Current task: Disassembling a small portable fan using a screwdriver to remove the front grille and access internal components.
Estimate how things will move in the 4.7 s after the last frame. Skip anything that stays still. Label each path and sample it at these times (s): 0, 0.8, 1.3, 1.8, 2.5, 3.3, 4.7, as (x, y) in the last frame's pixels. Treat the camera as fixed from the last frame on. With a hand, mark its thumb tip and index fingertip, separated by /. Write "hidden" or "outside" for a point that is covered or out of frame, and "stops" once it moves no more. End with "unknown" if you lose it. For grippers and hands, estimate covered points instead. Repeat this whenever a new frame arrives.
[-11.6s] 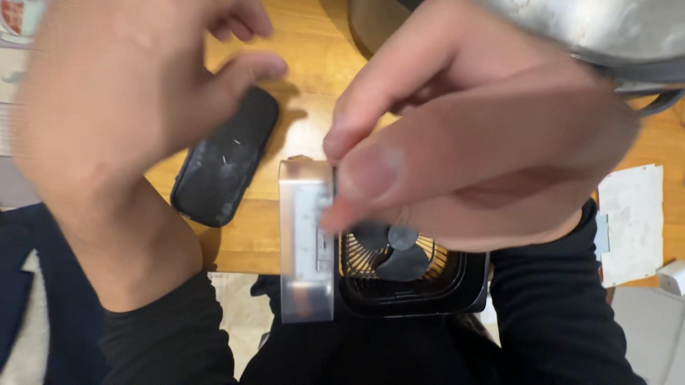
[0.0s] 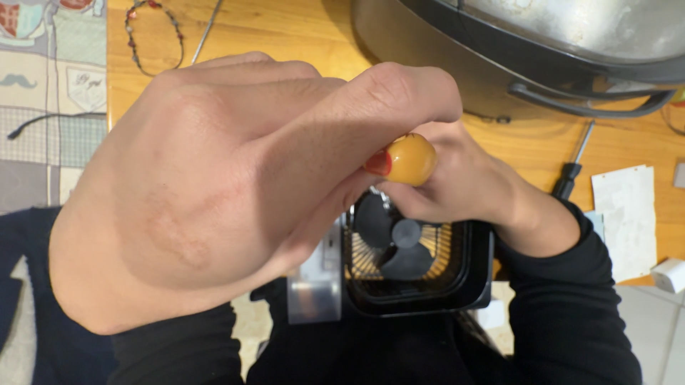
yellow and red handled screwdriver: (405, 160) (386, 153) (393, 154) (407, 175) (409, 176) (407, 159) (424, 161)
left hand: (78, 112)/(69, 121) (201, 101)/(190, 110) (388, 154)/(342, 172) (359, 158)/(377, 158) (386, 158)/(350, 172) (369, 155)/(346, 165) (388, 153)/(332, 173)
right hand: (377, 166)/(385, 176) (379, 156)/(376, 178) (364, 160)/(369, 153) (364, 176)/(371, 166) (377, 173)/(378, 180) (381, 176)/(397, 180) (419, 200)/(458, 119)

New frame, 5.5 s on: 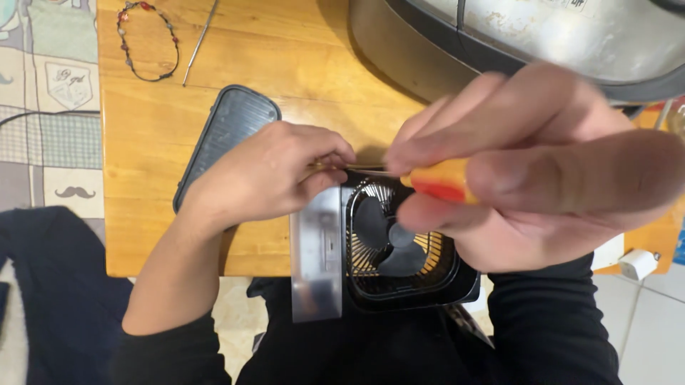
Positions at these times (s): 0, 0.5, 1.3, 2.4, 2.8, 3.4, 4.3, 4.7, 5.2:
yellow and red handled screwdriver: (437, 181) (425, 198) (442, 201) (445, 192) (439, 215) (450, 195) (436, 206) (435, 203) (420, 177)
right hand: (401, 233)/(464, 186) (424, 238)/(382, 202) (438, 235)/(441, 233) (439, 238)/(428, 226) (451, 264)/(438, 242) (391, 233)/(443, 216) (448, 245)/(450, 187) (446, 240)/(455, 210) (425, 216)/(459, 177)

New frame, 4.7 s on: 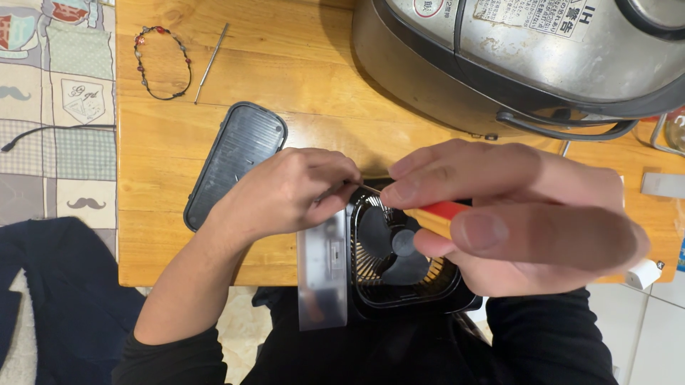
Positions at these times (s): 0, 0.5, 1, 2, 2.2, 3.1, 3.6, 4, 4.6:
yellow and red handled screwdriver: (433, 216) (418, 193) (422, 179) (425, 140) (417, 141) (460, 142) (448, 184) (456, 193) (387, 199)
left hand: (354, 191)/(354, 186) (356, 188)/(355, 184) (355, 188)/(355, 183) (359, 186)/(348, 186) (357, 186)/(351, 185) (358, 189)/(355, 180) (355, 187)/(355, 179) (356, 187)/(367, 174) (347, 186)/(342, 190)
right hand: (444, 251)/(452, 223) (423, 229)/(453, 194) (404, 199)/(441, 158) (401, 169)/(443, 99) (426, 138)/(424, 97) (475, 140)/(491, 82) (459, 183)/(438, 178) (488, 194)/(421, 180) (404, 192)/(396, 198)

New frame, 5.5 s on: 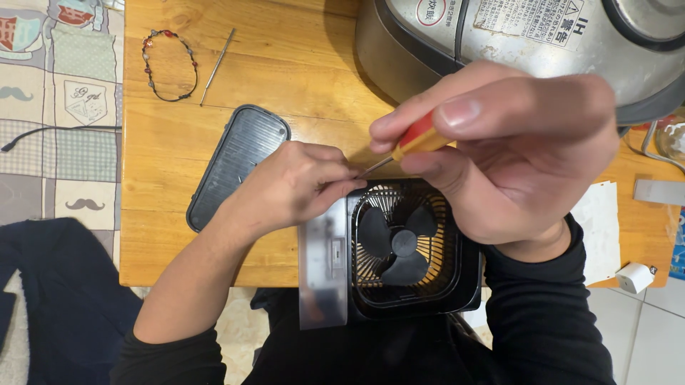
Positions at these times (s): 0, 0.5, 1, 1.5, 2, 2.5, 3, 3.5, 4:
yellow and red handled screwdriver: (417, 139) (414, 159) (426, 164) (422, 151) (416, 160) (416, 160) (423, 159) (425, 146) (426, 144)
left hand: (360, 187)/(360, 181) (360, 187)/(346, 191) (364, 187)/(348, 191) (363, 188)/(355, 188) stops
right hand: (405, 145)/(448, 119) (416, 172)/(432, 134) (411, 181)/(442, 146) (426, 190)/(459, 127) (430, 196)/(432, 140) (416, 192)/(427, 132) (418, 181)/(431, 134) (412, 159)/(444, 120) (428, 140)/(433, 108)

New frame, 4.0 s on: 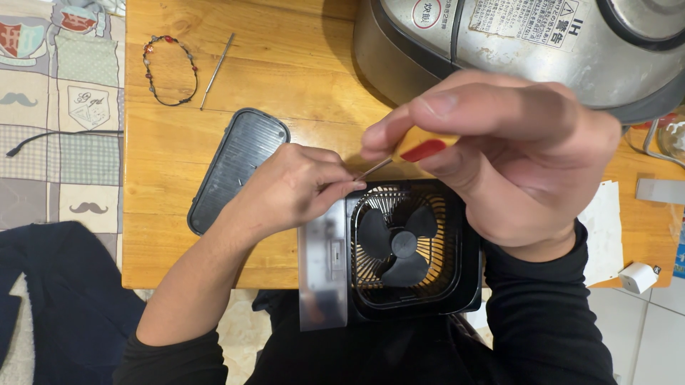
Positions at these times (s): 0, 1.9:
left hand: (362, 190)/(356, 190) (350, 180)/(361, 170)

